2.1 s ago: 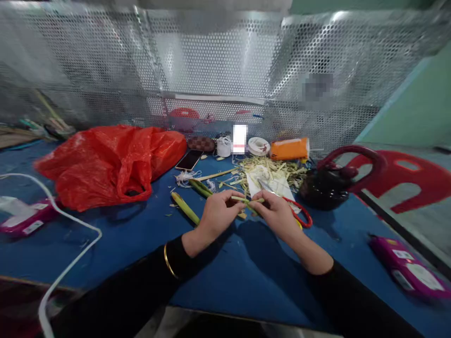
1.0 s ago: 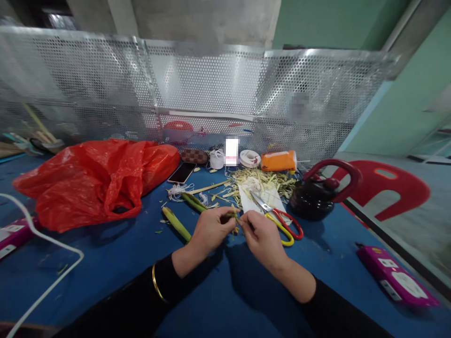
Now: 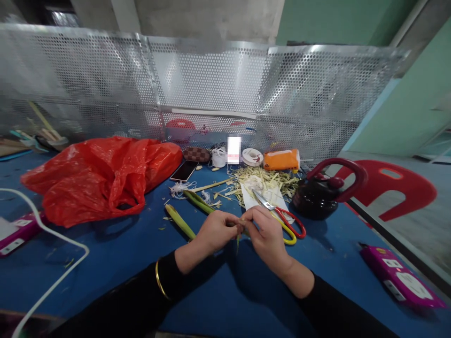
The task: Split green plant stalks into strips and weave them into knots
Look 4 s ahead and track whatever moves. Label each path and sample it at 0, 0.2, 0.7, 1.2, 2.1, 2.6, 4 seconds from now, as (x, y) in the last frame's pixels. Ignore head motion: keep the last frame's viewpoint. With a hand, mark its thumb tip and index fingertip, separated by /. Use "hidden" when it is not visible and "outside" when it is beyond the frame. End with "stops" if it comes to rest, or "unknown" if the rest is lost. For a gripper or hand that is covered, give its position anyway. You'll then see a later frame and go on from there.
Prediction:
woven green strip knot: (240, 226) (239, 227) (237, 216) (236, 218) (240, 223) (240, 227) (237, 212)
left hand: (239, 230)/(243, 239) (239, 229)/(242, 236) (242, 212)/(240, 204) (241, 216)/(237, 210) (249, 223)/(242, 221) (251, 225)/(246, 229) (245, 215)/(240, 208)
right hand: (246, 218)/(243, 228) (245, 218)/(241, 228) (239, 218)/(244, 229) (239, 225)/(243, 240) (244, 213)/(250, 223) (244, 215)/(248, 224) (246, 207)/(248, 214)

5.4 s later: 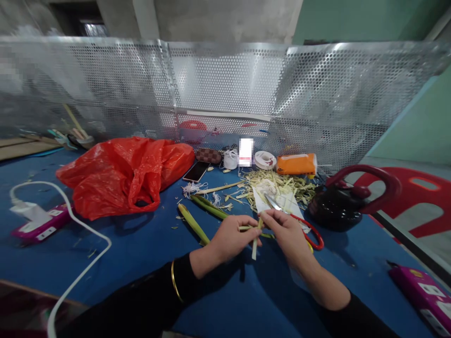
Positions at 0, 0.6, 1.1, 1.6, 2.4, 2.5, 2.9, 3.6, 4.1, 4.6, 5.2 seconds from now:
woven green strip knot: (258, 230) (254, 227) (264, 242) stops
green plant stalk: (210, 208) (210, 208) (210, 208) (210, 208) (226, 187) (230, 187) (261, 175) (258, 170) (252, 175) (240, 185) (300, 144)
white string bundle: (191, 190) (191, 190) (194, 186) (191, 180) (174, 153) (171, 152) (176, 154) (180, 184) stops
loose tangled white string: (216, 199) (216, 199) (216, 199) (216, 199) (211, 198) (212, 193) (212, 186) (227, 191) (222, 207) (224, 209) (222, 201)
left hand: (262, 231)/(263, 233) (254, 224)/(251, 219) (191, 182)/(194, 180) (188, 173)/(188, 178) (167, 148)/(170, 151) (165, 149)/(168, 152) (173, 148)/(175, 153) (230, 180)/(232, 171) (229, 177)/(231, 181) (238, 185)/(236, 192) (225, 169)/(225, 171)
right hand: (260, 214)/(259, 219) (260, 230)/(261, 239) (296, 247)/(292, 247) (286, 234)/(283, 237) (231, 205)/(232, 207) (234, 201)/(238, 205) (260, 182)/(264, 189) (257, 174)/(257, 182) (252, 175)/(247, 185) (238, 192)/(234, 195) (286, 156)/(286, 156)

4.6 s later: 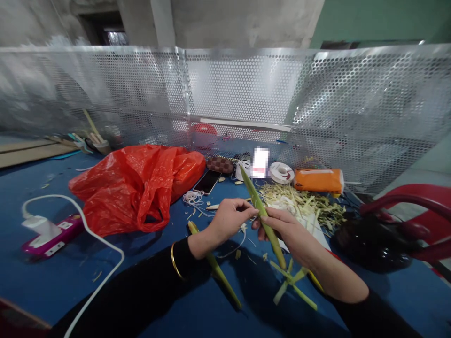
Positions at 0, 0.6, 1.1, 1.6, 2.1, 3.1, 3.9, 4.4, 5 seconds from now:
green plant stalk: (263, 214) (341, 170) (328, 174) (295, 191) (241, 193) (239, 190) stops
white string bundle: (192, 197) (192, 197) (192, 197) (192, 197) (192, 197) hidden (205, 211) (220, 213) (224, 227)
loose tangled white string: (241, 235) (237, 223) (240, 236) (232, 221) (232, 223) (234, 222) (232, 216) (222, 231) (228, 239)
left hand: (258, 210)/(255, 217) (242, 186)/(241, 189) (293, 211)/(286, 218) (234, 200)/(233, 200) (212, 221)/(213, 219) (222, 204)/(217, 205) (210, 190)/(206, 193) (200, 195)/(198, 197) (230, 207)/(223, 211)
right hand: (259, 219)/(254, 221) (319, 181)/(318, 180) (307, 185)/(308, 184) (295, 197)/(295, 203) (249, 198)/(242, 195) (229, 211)/(231, 217) (263, 207)/(265, 213) (281, 193)/(284, 202) (243, 221)/(239, 211)

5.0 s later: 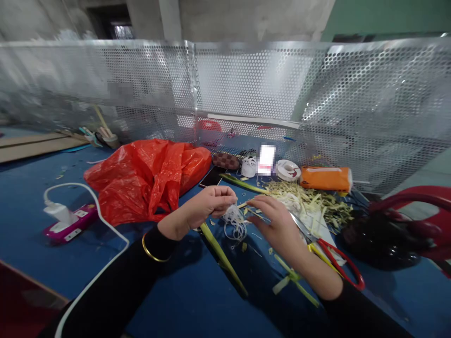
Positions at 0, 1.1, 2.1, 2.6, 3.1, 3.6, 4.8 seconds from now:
white string bundle: (233, 218) (235, 236) (217, 216) stops
loose tangled white string: (236, 230) (284, 240) (272, 262) (273, 264) (276, 258) (274, 256) (273, 255)
left hand: (239, 200)/(232, 204) (242, 215)/(237, 212) (277, 241)/(270, 243) (277, 242)/(270, 244) (277, 237)/(269, 242) (279, 245)/(270, 244) (277, 239)/(269, 240)
right hand: (250, 214)/(247, 205) (283, 230)/(284, 232) (281, 247)/(280, 242) (279, 247)/(277, 249) (285, 244)/(286, 251) (283, 242)/(285, 250) (287, 242)/(288, 254)

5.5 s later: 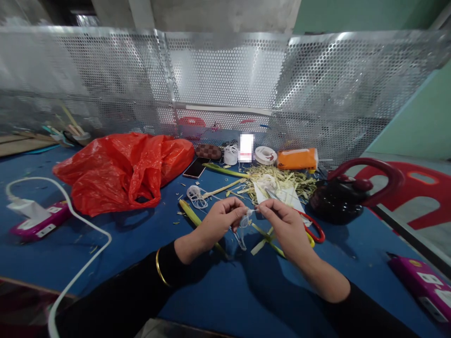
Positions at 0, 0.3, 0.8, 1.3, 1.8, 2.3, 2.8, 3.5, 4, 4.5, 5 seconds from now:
left hand: (252, 209)/(245, 215) (253, 216)/(248, 217) (250, 212)/(248, 215) (251, 212)/(247, 213) (245, 205)/(241, 210) (251, 211)/(244, 213) (245, 201)/(238, 208) (244, 208)/(240, 212) (241, 201)/(235, 206) (240, 198)/(233, 204) (251, 211)/(245, 215)
right hand: (259, 207)/(259, 214) (260, 205)/(260, 217) (257, 211)/(258, 217) (255, 212)/(254, 219) (257, 213)/(256, 218) (251, 213)/(254, 220) (258, 207)/(261, 216) (261, 209)/(265, 214) (263, 202)/(264, 209) (267, 202)/(265, 215) (258, 208)/(260, 215)

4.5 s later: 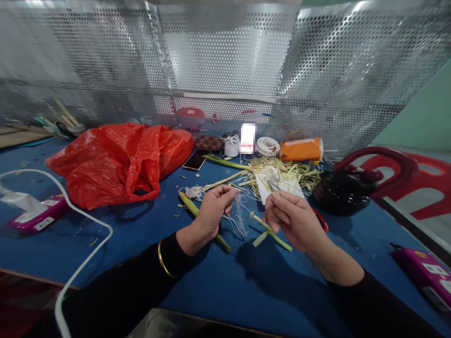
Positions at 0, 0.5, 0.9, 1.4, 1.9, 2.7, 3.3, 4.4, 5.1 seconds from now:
loose tangled white string: (239, 210) (247, 217) (244, 216) (239, 208) (247, 216) stops
left hand: (241, 190)/(235, 196) (254, 203)/(247, 207) (251, 201)/(250, 207) (235, 187)/(232, 197) (254, 205)/(252, 199) (250, 200)/(247, 204) (250, 202)/(246, 208) (247, 194)/(238, 202) (251, 200)/(249, 203)
right hand: (271, 193)/(268, 207) (261, 200)/(262, 207) (270, 193)/(268, 201) (275, 190)/(270, 195) (269, 193)/(263, 199) (254, 206)/(256, 212) (256, 203)/(257, 209) (265, 199)/(264, 205) (253, 205)/(254, 212)

